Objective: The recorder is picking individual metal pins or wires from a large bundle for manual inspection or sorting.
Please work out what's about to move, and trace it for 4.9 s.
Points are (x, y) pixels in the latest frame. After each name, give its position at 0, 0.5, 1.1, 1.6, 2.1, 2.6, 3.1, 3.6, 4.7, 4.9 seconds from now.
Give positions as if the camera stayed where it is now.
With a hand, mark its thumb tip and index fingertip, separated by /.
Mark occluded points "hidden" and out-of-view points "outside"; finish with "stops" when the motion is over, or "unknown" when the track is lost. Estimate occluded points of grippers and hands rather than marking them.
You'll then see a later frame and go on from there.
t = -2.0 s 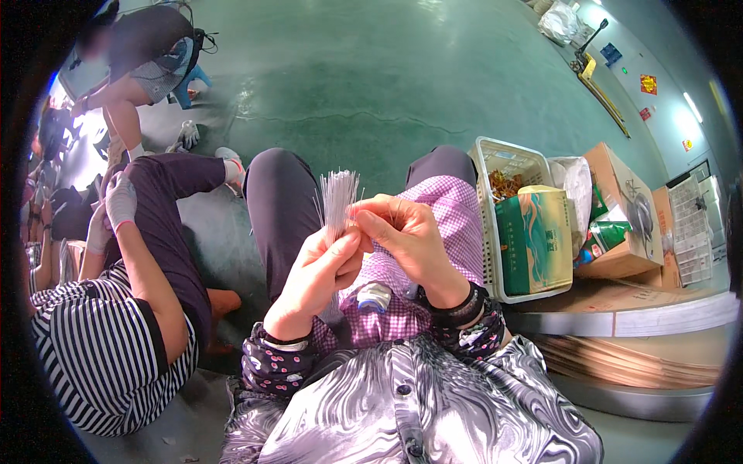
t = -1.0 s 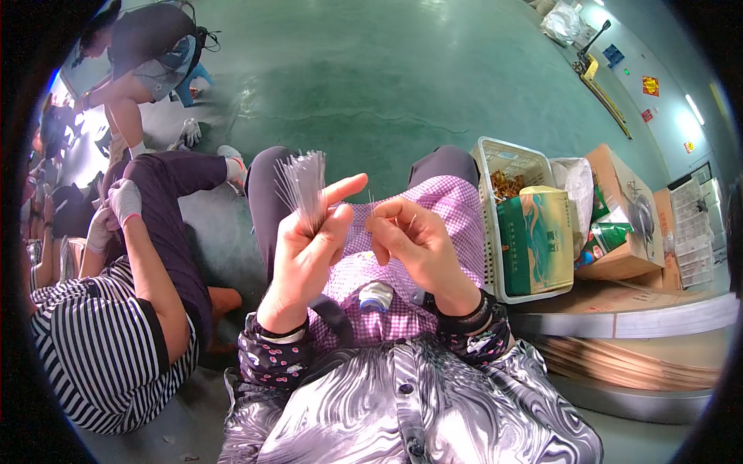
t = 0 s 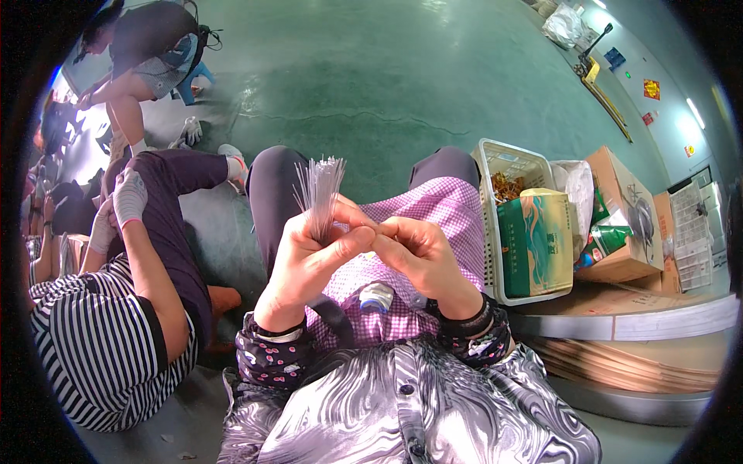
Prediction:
large bundle of thin silver wires: (320, 218) (218, 196) (398, 312) (316, 215) (318, 214) (315, 214) (295, 209) stops
small bunch of thin silver wires: (376, 234) (363, 219) (395, 233) (383, 238) (376, 242) (377, 244) (377, 240) (378, 244) (377, 245) (382, 251)
left hand: (366, 233)/(368, 226) (261, 185)/(266, 175) (401, 295)/(416, 285) (366, 219)/(364, 217) (369, 223)/(368, 216) (364, 216)/(361, 214) (332, 204)/(333, 205) stops
right hand: (378, 243)/(370, 245) (401, 237)/(397, 241) (402, 219)/(385, 236) (387, 244)/(385, 246) (383, 254)/(382, 253) (380, 253)/(379, 256) (383, 251)/(388, 249) (384, 252)/(390, 243) (387, 257)/(389, 249) (392, 260)/(384, 258)

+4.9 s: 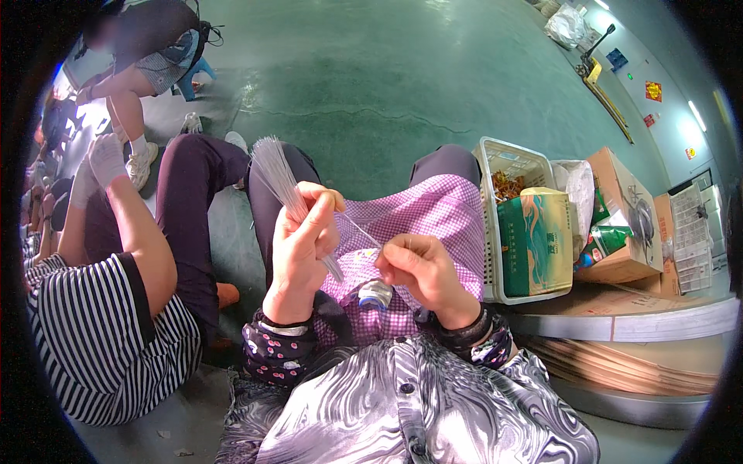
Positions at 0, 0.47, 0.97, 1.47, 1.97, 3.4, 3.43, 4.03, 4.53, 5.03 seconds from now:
large bundle of thin silver wires: (295, 206) (296, 206) (296, 204) (298, 203) (298, 202) (301, 200) (299, 201) (300, 202) (297, 203) (346, 212)
left hand: (327, 198)/(332, 200) (330, 200)/(334, 203) (329, 194)/(334, 200) (334, 193)/(335, 201) (331, 195)/(335, 201) (337, 198)/(345, 192) (337, 199)/(345, 194) (336, 204)/(337, 208) (329, 199)/(341, 199) (383, 235)/(377, 235)
right hand: (390, 255)/(382, 254) (389, 252)/(390, 246) (384, 253)/(385, 248) (389, 251)/(387, 245) (399, 252)/(391, 268) (407, 253)/(397, 272) (406, 253)/(396, 272) (389, 270)/(388, 274) (402, 263)/(394, 283) (384, 258)/(371, 245)

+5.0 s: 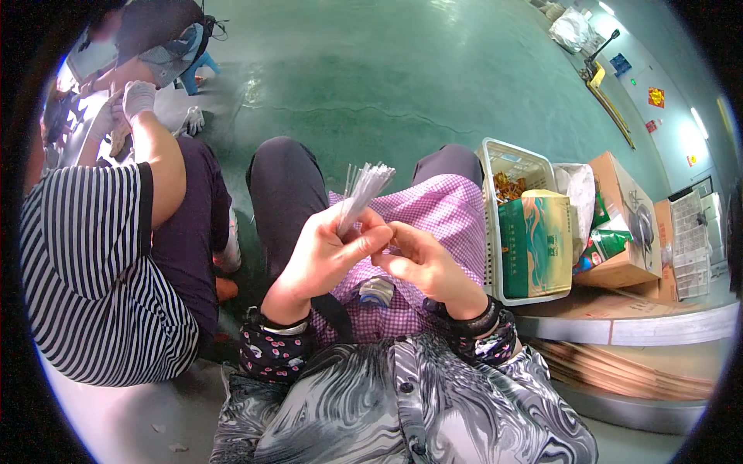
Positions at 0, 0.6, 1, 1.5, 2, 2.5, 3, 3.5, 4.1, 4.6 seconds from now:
large bundle of thin silver wires: (351, 211) (297, 202) (298, 205) (274, 203) (239, 195) (279, 179) (333, 195) (325, 185) (334, 202) (317, 209)
small bunch of thin silver wires: (389, 246) (399, 222) (388, 240) (375, 262) (409, 203) (398, 214) (394, 200) (380, 213) (391, 261) (391, 262)
left hand: (386, 234)/(381, 234) (298, 168)/(314, 183) (290, 166)/(302, 176) (261, 164)/(271, 170) (224, 163)/(238, 163) (307, 160)/(327, 156) (369, 199)/(380, 211) (364, 193)/(373, 183) (376, 212)/(379, 216) (356, 202)/(370, 191)
right hand: (387, 257)/(374, 244) (405, 212)/(378, 222) (359, 257)/(343, 254) (358, 269)/(350, 273) (429, 212)/(412, 212) (405, 226)/(390, 226) (401, 212)/(382, 211) (385, 223)/(366, 227) (386, 230)/(368, 251) (389, 226)/(367, 245)

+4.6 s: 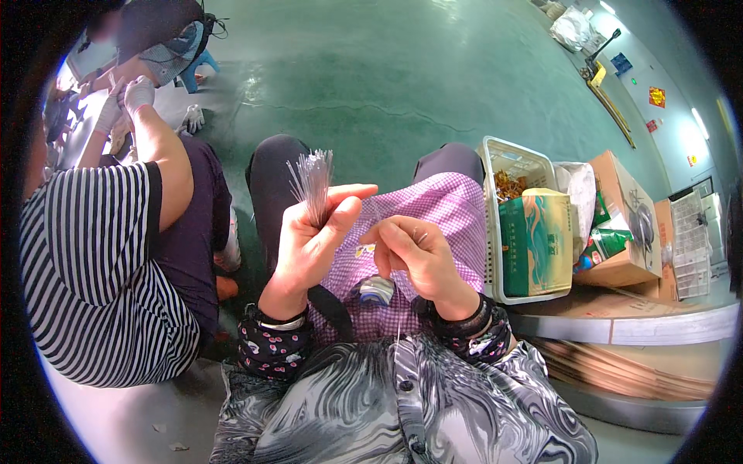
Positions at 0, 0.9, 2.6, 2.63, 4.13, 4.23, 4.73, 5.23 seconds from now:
large bundle of thin silver wires: (317, 208) (332, 205) (332, 212) (332, 212) (249, 207) (243, 211) (323, 228) (316, 232)
small bunch of thin silver wires: (391, 261) (390, 255) (389, 242) (390, 242) (396, 211) (393, 209) (382, 239) (378, 237)
left hand: (357, 201)/(371, 190) (380, 223)/(385, 222) (382, 224)/(382, 219) (382, 224)/(382, 219) (296, 194)/(297, 194) (280, 191)/(283, 190) (376, 231)/(372, 226) (372, 233)/(363, 203)
right hand: (390, 225)/(368, 244) (393, 232)/(379, 250) (395, 255)/(392, 262) (395, 256)/(392, 263) (440, 213)/(425, 217) (449, 209)/(436, 213) (381, 253)/(380, 244) (380, 250)/(374, 256)

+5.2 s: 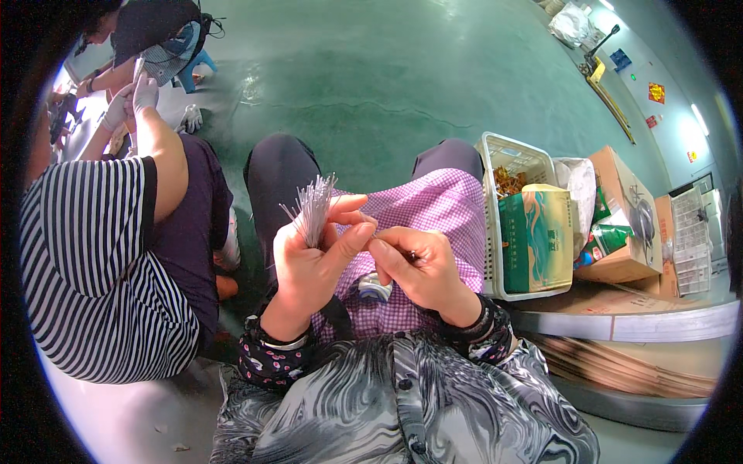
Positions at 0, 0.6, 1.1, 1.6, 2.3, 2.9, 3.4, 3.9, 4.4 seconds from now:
large bundle of thin silver wires: (312, 230) (317, 226) (237, 209) (378, 312) (328, 217) (327, 218) (298, 210) stops
small bunch of thin silver wires: (375, 234) (380, 234) (372, 229) (396, 232) (384, 239) (381, 244) (385, 242) (379, 237) (380, 244)
left hand: (369, 230)/(360, 200) (371, 230)/(367, 215) (284, 198)/(287, 199) (391, 289)/(408, 274) (379, 227)/(377, 220) (378, 230)/(376, 221) (349, 209)/(348, 213) (338, 202)/(338, 205) (330, 203)/(331, 205)
right hand: (378, 247)/(371, 253) (381, 247)/(375, 247) (401, 240)/(393, 238) (414, 224)/(387, 244) (390, 251)/(385, 259) (388, 260)/(385, 264) (391, 253)/(393, 259) (389, 258)/(397, 245) (390, 257)/(394, 247)

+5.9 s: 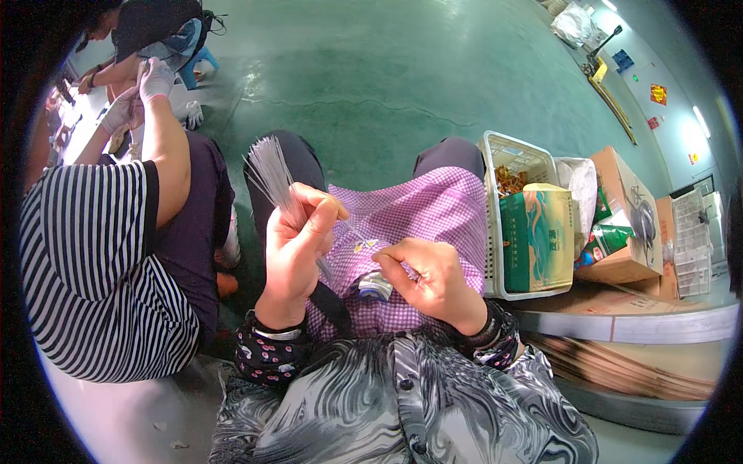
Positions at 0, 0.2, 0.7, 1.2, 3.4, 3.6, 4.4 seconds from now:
large bundle of thin silver wires: (291, 209) (292, 211) (291, 208) (296, 208) (278, 240) (280, 250) (320, 215)
small bunch of thin silver wires: (374, 249) (379, 256) (369, 252) (374, 255) (402, 244) (415, 227) (404, 216)
left hand: (330, 205)/(329, 209) (326, 208)/(326, 211) (329, 203)/(326, 211) (332, 203)/(331, 209) (308, 238)/(298, 233) (310, 250)/(299, 243) (367, 234)/(359, 235)
right hand: (386, 264)/(388, 256) (395, 265)/(385, 279) (383, 269)/(383, 261) (389, 268)/(381, 266) (410, 218)/(376, 228) (413, 214)/(381, 221) (398, 225)/(393, 205)

